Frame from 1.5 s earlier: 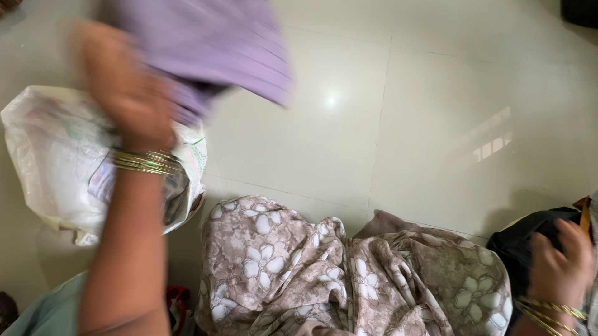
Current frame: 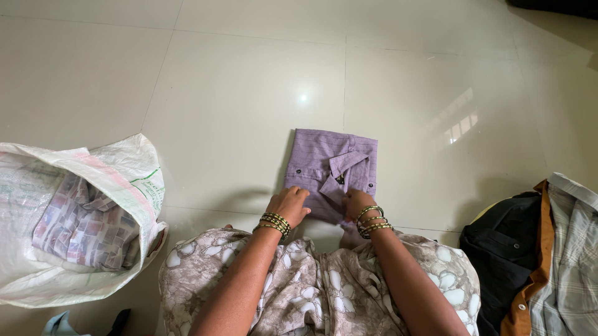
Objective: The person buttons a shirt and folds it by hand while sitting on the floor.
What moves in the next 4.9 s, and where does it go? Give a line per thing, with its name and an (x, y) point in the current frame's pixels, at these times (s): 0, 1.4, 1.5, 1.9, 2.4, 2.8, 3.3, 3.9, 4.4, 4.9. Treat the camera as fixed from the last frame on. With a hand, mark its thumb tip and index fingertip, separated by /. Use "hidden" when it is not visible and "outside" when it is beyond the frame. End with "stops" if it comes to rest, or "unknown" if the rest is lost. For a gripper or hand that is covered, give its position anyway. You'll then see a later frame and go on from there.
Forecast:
purple striped button-up shirt: (332, 175) (394, 170) (365, 160) (321, 184) (316, 176) (331, 160) (317, 152) (314, 153) stops
left hand: (309, 210)/(306, 193) (345, 200)/(344, 188) (348, 207)/(344, 185) (288, 197)/(289, 191) (282, 202)/(265, 180) (307, 205)/(312, 196) (296, 212)/(269, 188) (320, 196)/(317, 196) (326, 188)/(329, 192) (329, 192)/(329, 194)
right hand: (344, 198)/(345, 196) (486, 75)/(506, 41) (449, 84)/(465, 51) (340, 228)/(339, 202) (330, 223)/(323, 202) (360, 182)/(357, 167) (343, 197)/(328, 176) (342, 197)/(342, 185) stops

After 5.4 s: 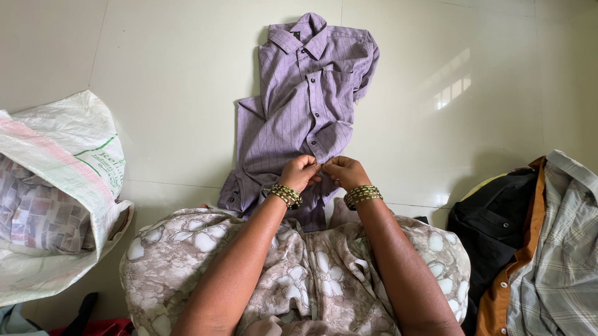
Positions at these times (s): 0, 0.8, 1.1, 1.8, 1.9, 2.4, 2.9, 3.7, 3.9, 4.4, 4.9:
left hand: (318, 166)/(319, 168) (317, 162)/(315, 163) (316, 160)/(315, 161) (314, 160)/(314, 160) (313, 158)/(313, 156) (294, 140)/(292, 139) (278, 130)/(278, 129) (291, 141)/(289, 142) (312, 155)/(304, 151) (314, 163)/(309, 164) (309, 158)/(308, 157)
right hand: (326, 166)/(327, 169) (324, 164)/(326, 163) (321, 164)/(324, 164) (321, 165)/(321, 162) (322, 164)/(321, 159) (318, 192)/(328, 160) (317, 164)/(316, 158) (316, 166)/(318, 159) (323, 154)/(324, 157) (332, 149)/(334, 147) (322, 159)/(319, 156)

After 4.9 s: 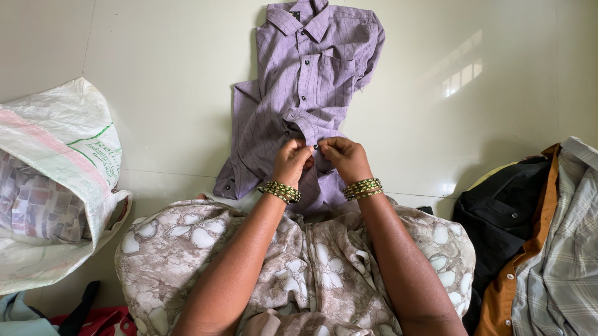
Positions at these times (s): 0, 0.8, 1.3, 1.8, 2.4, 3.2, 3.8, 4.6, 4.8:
left hand: (311, 147)/(310, 146) (315, 149)/(314, 152) (317, 151)/(315, 155) (319, 152)/(315, 156) (324, 156)/(319, 155) (296, 174)/(283, 138) (300, 159)/(296, 163) (312, 163)/(309, 165) (311, 161)/(309, 164)
right hand: (324, 149)/(321, 145) (321, 152)/(323, 149) (325, 150)/(326, 149) (325, 149)/(328, 150) (326, 158)/(326, 136) (315, 201)/(325, 156) (325, 193)/(333, 190) (319, 164)/(321, 160) (318, 164)/(320, 163)

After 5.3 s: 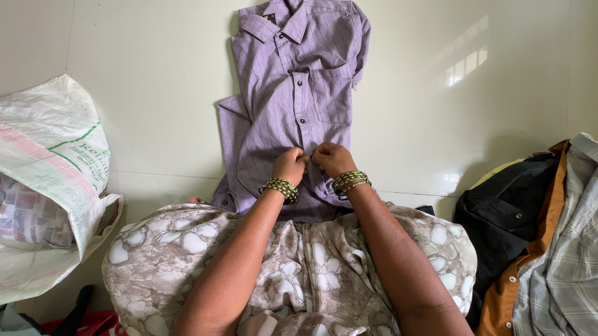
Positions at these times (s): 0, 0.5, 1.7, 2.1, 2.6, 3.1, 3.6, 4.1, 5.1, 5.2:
left hand: (309, 156)/(306, 159) (309, 158)/(306, 161) (307, 157)/(306, 151) (308, 164)/(308, 156) (299, 150)/(301, 149) (302, 152)/(298, 149) (304, 160)/(299, 162) (306, 156)/(306, 160) stops
right hand: (315, 157)/(317, 158) (316, 156)/(319, 160) (314, 159)/(316, 159) (311, 149)/(323, 141) (305, 152)/(319, 145) (309, 178)/(304, 161) (311, 159)/(312, 156) (315, 160)/(315, 156) (312, 157)/(315, 160) (312, 157)/(314, 161)

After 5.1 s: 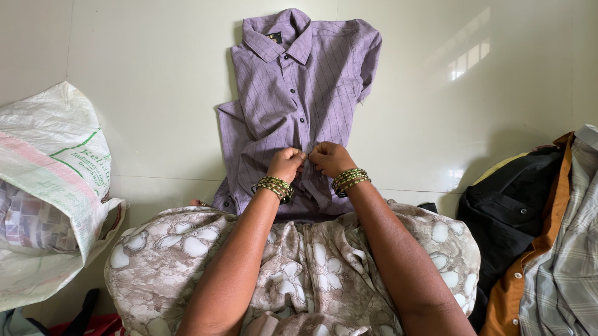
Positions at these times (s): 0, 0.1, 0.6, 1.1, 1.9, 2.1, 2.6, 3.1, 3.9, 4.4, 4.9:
purple striped button-up shirt: (295, 116) (295, 115) (296, 115) (295, 115) (297, 124) (296, 123) (305, 139) (307, 141) (307, 130) stops
left hand: (304, 154)/(306, 158) (304, 154)/(305, 158) (303, 153)/(302, 155) (304, 150)/(301, 150) (311, 170)/(307, 169) (309, 149)/(305, 143) (279, 170)/(277, 166) (314, 163)/(305, 165) (311, 139)/(313, 142) stops
right hand: (311, 155)/(314, 159) (311, 155)/(313, 159) (312, 155)/(312, 158) (310, 155)/(310, 157) (336, 142)/(327, 133) (335, 142)/(326, 136) (342, 172)/(341, 166) (323, 186)/(324, 190) (322, 140)/(321, 140) stops

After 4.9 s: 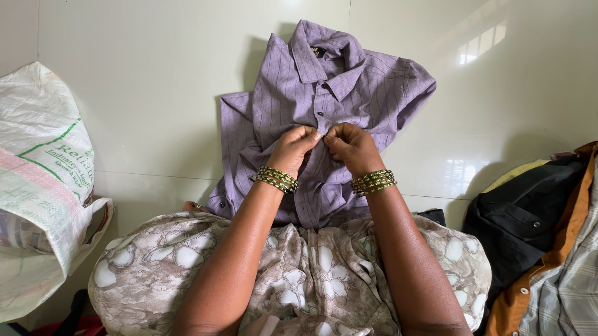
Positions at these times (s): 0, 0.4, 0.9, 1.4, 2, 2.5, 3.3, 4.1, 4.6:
left hand: (318, 134)/(319, 138) (321, 135)/(320, 139) (323, 139)/(320, 136) (320, 135)/(319, 130) (318, 135)/(318, 131) (320, 135)/(321, 130) (323, 145)/(324, 138) (316, 137)/(304, 132) (315, 141)/(310, 140)
right hand: (327, 138)/(329, 140) (329, 137)/(330, 139) (332, 137)/(333, 139) (331, 138)/(330, 138) (328, 140)/(329, 138) (327, 140)/(332, 118) (331, 145)/(330, 127) (325, 157)/(323, 153) (321, 178)/(326, 178)

